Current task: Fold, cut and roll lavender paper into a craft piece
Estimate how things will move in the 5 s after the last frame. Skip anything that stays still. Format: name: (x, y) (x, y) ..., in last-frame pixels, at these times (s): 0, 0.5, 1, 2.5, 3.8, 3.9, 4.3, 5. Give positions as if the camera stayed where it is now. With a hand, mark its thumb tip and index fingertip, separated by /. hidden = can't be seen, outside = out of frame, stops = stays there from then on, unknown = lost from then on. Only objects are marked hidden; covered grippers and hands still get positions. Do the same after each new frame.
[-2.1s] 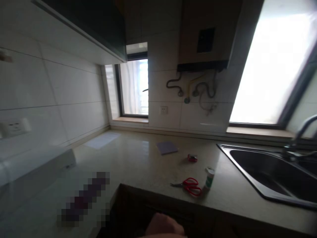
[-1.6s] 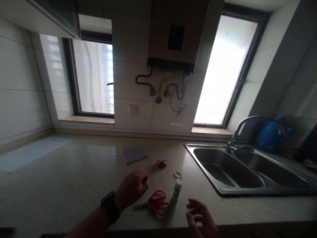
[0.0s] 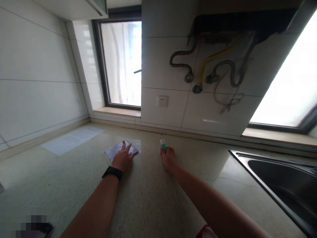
red-handled scissors: (206, 231) (206, 231) hidden (196, 172) (117, 156) (114, 155) stops
green and white glue stick: (163, 145) (138, 136) hidden (140, 145) stops
small red and white box: (154, 153) (134, 143) hidden hidden (138, 149) stops
stack of lavender paper: (120, 152) (117, 151) (114, 152) (119, 155) stops
left hand: (131, 154)/(131, 144) (125, 147)/(125, 140) (127, 148)/(126, 142) (141, 149)/(144, 151) unknown
right hand: (163, 149)/(163, 151) (135, 139)/(137, 137) unknown

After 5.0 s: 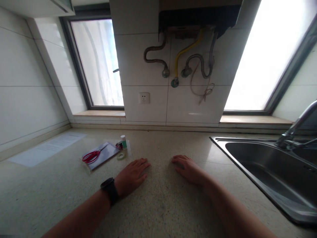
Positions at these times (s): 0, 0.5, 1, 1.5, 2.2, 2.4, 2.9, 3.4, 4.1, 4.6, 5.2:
green and white glue stick: (124, 142) (124, 142) (123, 138) (129, 140) (167, 156) (166, 160) (179, 155) (177, 155) stops
small tape roll: (121, 155) (121, 155) (121, 155) (121, 155) (121, 155) (121, 155) (121, 155) (125, 158) (133, 162) (151, 166) (151, 168)
small red and white box: (119, 145) (119, 145) hidden hidden (172, 163) (171, 164) (166, 160) (161, 164) stops
left hand: (146, 175)/(151, 165) (140, 164)/(143, 156) (129, 136)/(129, 134) (136, 139)/(135, 138) (173, 157)/(172, 149) (168, 159)/(170, 154) (165, 164)/(167, 156) (143, 157)/(144, 149) (138, 162)/(140, 154) (154, 175)/(154, 158) (101, 157)/(96, 157)
right hand: (176, 168)/(171, 162) (176, 166)/(172, 163) (176, 164)/(173, 162) (176, 164)/(173, 162) (170, 167)/(170, 162) (166, 166)/(168, 164) (178, 158)/(180, 158) (179, 159)/(180, 151) (186, 151)/(184, 150) stops

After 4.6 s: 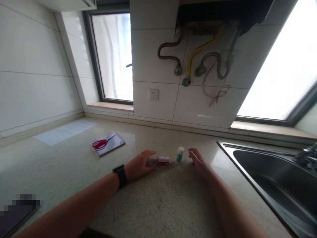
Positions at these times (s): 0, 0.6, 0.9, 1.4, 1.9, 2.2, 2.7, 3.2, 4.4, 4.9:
red-handled scissors: (102, 143) (103, 142) (124, 149) (141, 167) (138, 170) stops
green and white glue stick: (180, 155) (180, 155) (180, 155) (180, 155) (180, 155) (180, 155) (180, 155) hidden (174, 167) (174, 167)
stack of lavender paper: (109, 144) (109, 144) (109, 144) (109, 144) (112, 142) (115, 142) (140, 143) (153, 141) (155, 142) (158, 142)
left hand: (155, 170)/(157, 153) (108, 145)/(104, 145) (128, 152)/(127, 151) (144, 173)/(142, 159) (116, 148)/(110, 136) (119, 150)/(116, 137) (141, 147)/(143, 142) (145, 146)/(156, 145) (146, 153)/(145, 155) (149, 152)/(148, 153)

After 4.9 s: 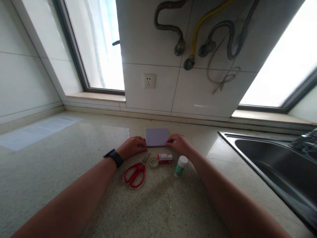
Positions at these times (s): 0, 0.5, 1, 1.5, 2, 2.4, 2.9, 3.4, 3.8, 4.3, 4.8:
single lavender paper sheet: hidden hidden hidden hidden (159, 140) (160, 138) (174, 118) (185, 184) (177, 227) (182, 237) (188, 233)
left hand: (148, 150)/(147, 151) (148, 150)/(148, 151) (148, 150)/(148, 151) (148, 150)/(148, 150) (148, 150)/(148, 150) (148, 150)/(147, 150) (146, 148)/(146, 149) (134, 146)/(133, 144) (128, 159)/(127, 154) (130, 175)/(129, 167) (126, 175)/(130, 171)
right hand: (166, 144)/(167, 144) (166, 145)/(166, 146) (167, 144)/(166, 144) (167, 144)/(167, 145) (169, 145)/(168, 146) (173, 139)/(172, 139) (196, 116)/(194, 118) (215, 172)/(208, 171) (194, 199)/(190, 195) (195, 208)/(189, 203) (191, 198)/(187, 197)

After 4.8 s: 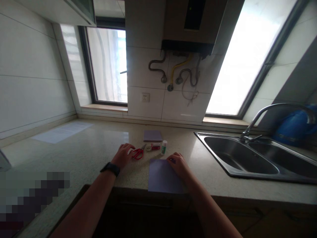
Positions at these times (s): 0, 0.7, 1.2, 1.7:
single lavender paper sheet: (166, 176) (164, 179) (162, 176) (159, 173)
left hand: (133, 151)/(135, 150) (157, 201)/(160, 180) (154, 193)/(158, 181) (154, 188)/(156, 178)
right hand: (168, 160)/(167, 161) (167, 163)/(166, 163) (169, 169)/(166, 165) (165, 190)/(163, 175)

